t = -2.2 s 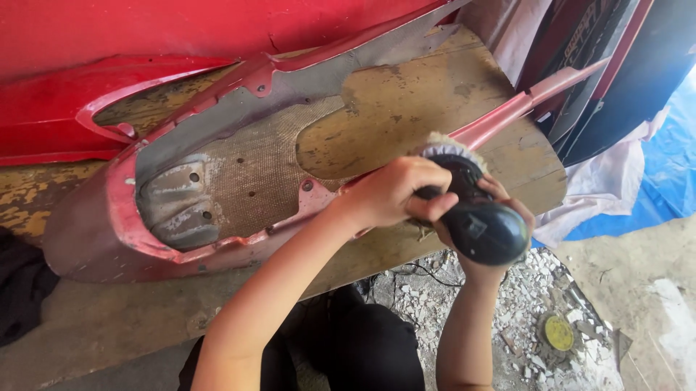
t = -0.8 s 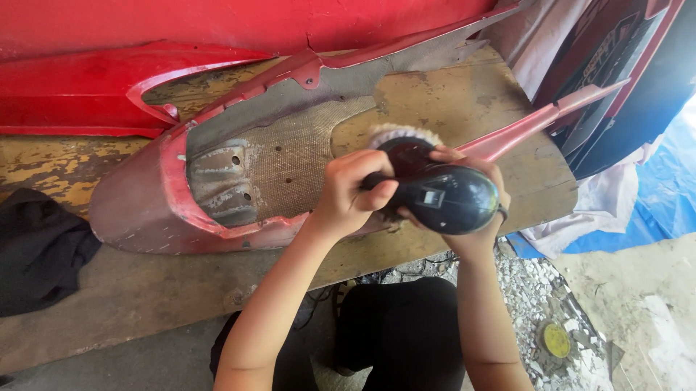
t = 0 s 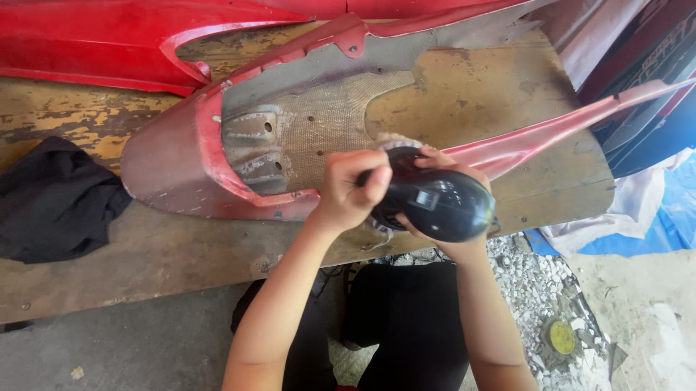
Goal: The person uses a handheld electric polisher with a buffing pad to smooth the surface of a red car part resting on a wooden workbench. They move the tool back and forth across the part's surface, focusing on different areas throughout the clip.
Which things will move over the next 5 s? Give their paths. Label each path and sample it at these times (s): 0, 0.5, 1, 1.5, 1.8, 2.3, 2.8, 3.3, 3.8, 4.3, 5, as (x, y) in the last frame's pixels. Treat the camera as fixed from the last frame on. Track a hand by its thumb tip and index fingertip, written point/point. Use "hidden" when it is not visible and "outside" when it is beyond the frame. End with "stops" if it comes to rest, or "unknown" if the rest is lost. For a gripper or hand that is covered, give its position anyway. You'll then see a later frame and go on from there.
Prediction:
black electric polisher with buffing pad: (431, 197) (391, 197) (355, 187) (337, 195) (343, 205) (298, 194) (273, 191) (259, 208) (225, 214) (194, 212) (178, 207)
left hand: (388, 167)/(379, 176) (347, 164)/(344, 175) (299, 155)/(302, 175) (280, 171)/(286, 183) (289, 180)/(292, 188) (235, 174)/(254, 191) (211, 178)/(231, 190) (194, 200)/(212, 212) (134, 213)/(179, 216) (100, 225)/(156, 219) (79, 223)/(140, 219)
right hand: (394, 217)/(441, 169) (365, 218)/(401, 164) (333, 211)/(367, 150) (312, 221)/(344, 165) (320, 230)/(335, 178) (282, 221)/(298, 160) (258, 223)/(271, 155) (259, 221)/(266, 177) (223, 218)/(224, 180) (198, 207)/(184, 180) (175, 215)/(151, 171)

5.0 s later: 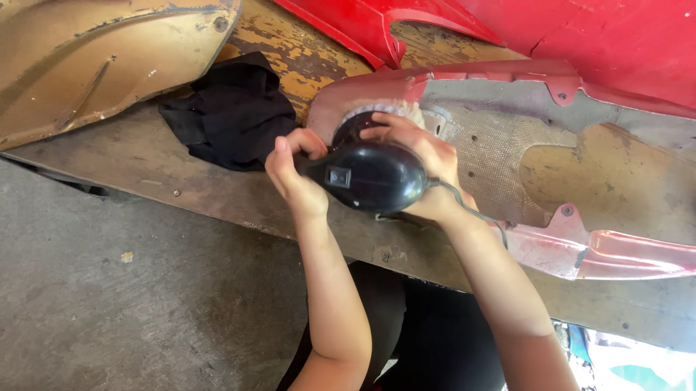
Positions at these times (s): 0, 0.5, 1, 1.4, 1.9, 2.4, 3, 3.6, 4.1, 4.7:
black electric polisher with buffing pad: (370, 169) (346, 127) (380, 110) (349, 109) (342, 85) (374, 92) (348, 92) (328, 79) (396, 114) (441, 188)
left hand: (281, 142)/(315, 160) (253, 122)/(291, 116) (287, 79)/(324, 97) (253, 79)/(295, 108) (245, 55)/(283, 67) (280, 52)/(317, 82) (258, 54)/(296, 85) (231, 43)/(273, 58) (309, 68)/(342, 86) (367, 147)/(384, 158)
right hand: (365, 175)/(385, 131) (345, 160)/(364, 82) (367, 139)/(399, 69) (342, 143)/(361, 69) (328, 111)/(349, 40) (360, 125)/(389, 55) (338, 122)/(361, 51) (316, 109)/(340, 38) (377, 142)/(417, 76) (407, 214)/(455, 161)

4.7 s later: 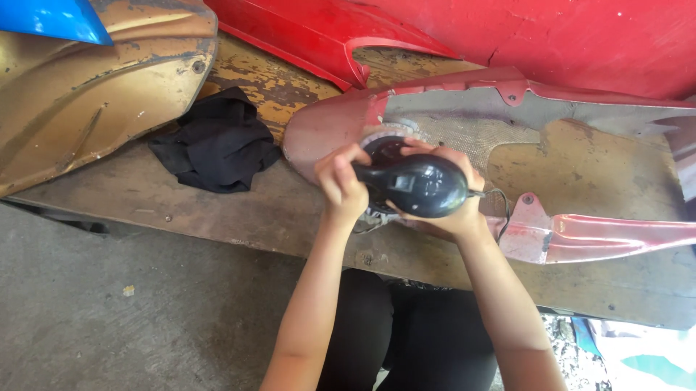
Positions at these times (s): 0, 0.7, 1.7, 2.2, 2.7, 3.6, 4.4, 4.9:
black electric polisher with buffing pad: (413, 181) (423, 192) (447, 223) (439, 206) (456, 172) (442, 146) (448, 158) (426, 134)
left hand: (342, 152)/(362, 161) (354, 157)/(372, 170) (379, 183)/(394, 198) (368, 163)/(387, 186) (394, 124)/(410, 153) (388, 112)/(398, 139) (399, 124)/(406, 148) (373, 104)/(382, 129)
right hand: (386, 208)/(421, 155) (404, 222)/(440, 166) (433, 233)/(467, 199) (424, 235)/(457, 181) (443, 191)/(484, 144) (434, 165)/(458, 119) (444, 175)/(462, 133) (423, 153)/(439, 110)

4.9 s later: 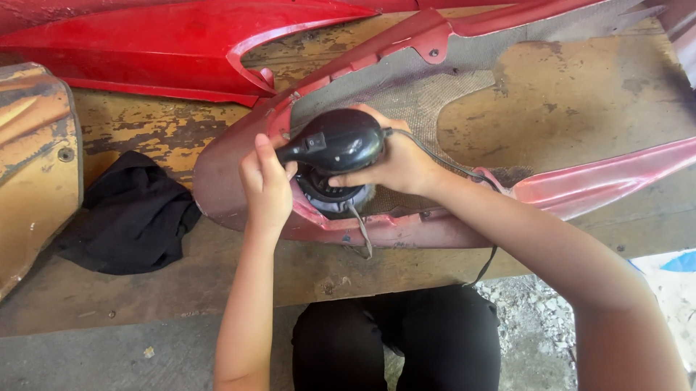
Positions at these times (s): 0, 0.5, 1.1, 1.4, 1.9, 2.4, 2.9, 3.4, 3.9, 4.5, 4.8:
black electric polisher with buffing pad: (337, 149) (332, 141) (343, 138) (339, 141) (332, 126) (343, 117) (351, 122) (338, 109) (377, 120) (404, 141) (413, 165)
left hand: (262, 137)/(294, 152) (254, 134)/(287, 141) (272, 121)/(301, 139) (264, 127)/(295, 149) (258, 110)/(292, 123) (275, 93)/(304, 107) (281, 100)/(309, 128) (265, 85)/(293, 101) (327, 96)/(329, 128) (363, 124)/(358, 156) (370, 148)/(365, 182)
right hand: (334, 181)/(336, 121) (332, 176)/(331, 117) (339, 172)/(341, 113) (336, 176)/(338, 115) (329, 159)/(331, 98) (341, 148)/(344, 89) (348, 157)/(349, 95) (338, 142)/(340, 75) (377, 149)/(380, 94) (411, 173)/(405, 122) (420, 196)/(402, 144)

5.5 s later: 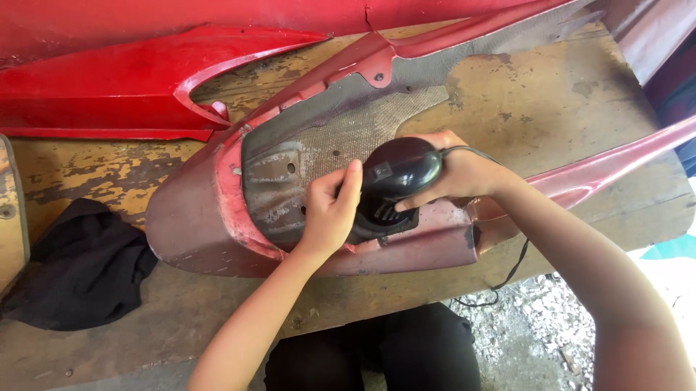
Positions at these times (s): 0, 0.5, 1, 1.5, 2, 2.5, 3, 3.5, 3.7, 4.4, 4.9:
black electric polisher with buffing pad: (397, 178) (408, 163) (420, 153) (394, 138) (385, 120) (385, 116) (376, 115) (354, 108) (354, 106) (314, 109) (299, 113)
left hand: (356, 167)/(355, 199) (371, 149)/(371, 179) (387, 139)/(382, 170) (358, 121)/(353, 156) (351, 95)/(345, 127) (353, 88)/(344, 119) (341, 84)/(335, 116) (317, 72)/(311, 105) (315, 67)/(309, 99) (281, 64)/(275, 95) (266, 67)/(264, 100)
right hand: (404, 213)/(382, 166) (415, 194)/(395, 147) (426, 187)/(408, 136) (400, 170)/(389, 124) (390, 149)/(381, 101) (389, 148)/(381, 97) (378, 146)/(372, 94) (358, 138)/(364, 89) (354, 139)/(361, 89) (310, 138)/(325, 86) (298, 143)/(314, 93)

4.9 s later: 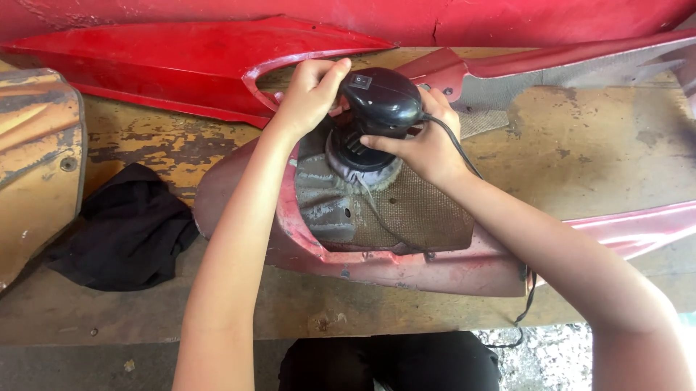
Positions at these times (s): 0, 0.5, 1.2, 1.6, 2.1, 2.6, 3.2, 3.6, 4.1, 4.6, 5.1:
black electric polisher with buffing pad: (373, 113) (352, 119) (344, 150) (355, 190) (423, 255) outside outside (545, 387) outside (640, 388) outside
left hand: (349, 62)/(337, 93) (319, 62)/(309, 97) (303, 100)/(298, 139) (308, 153)/(305, 186) (369, 223)/(356, 242) (436, 350)/(407, 355) (496, 387)/(473, 379) (496, 343)/(463, 336) (601, 384)/(541, 342) (536, 356)/(523, 293) outside/(644, 371)
right hand: (369, 144)/(395, 96) (346, 149)/(372, 94) (347, 184)/(360, 130) (357, 228)/(353, 175) (418, 311)/(417, 234) outside/(517, 375) outside/(541, 388) outside/(575, 366) outside/(639, 384) outside outside

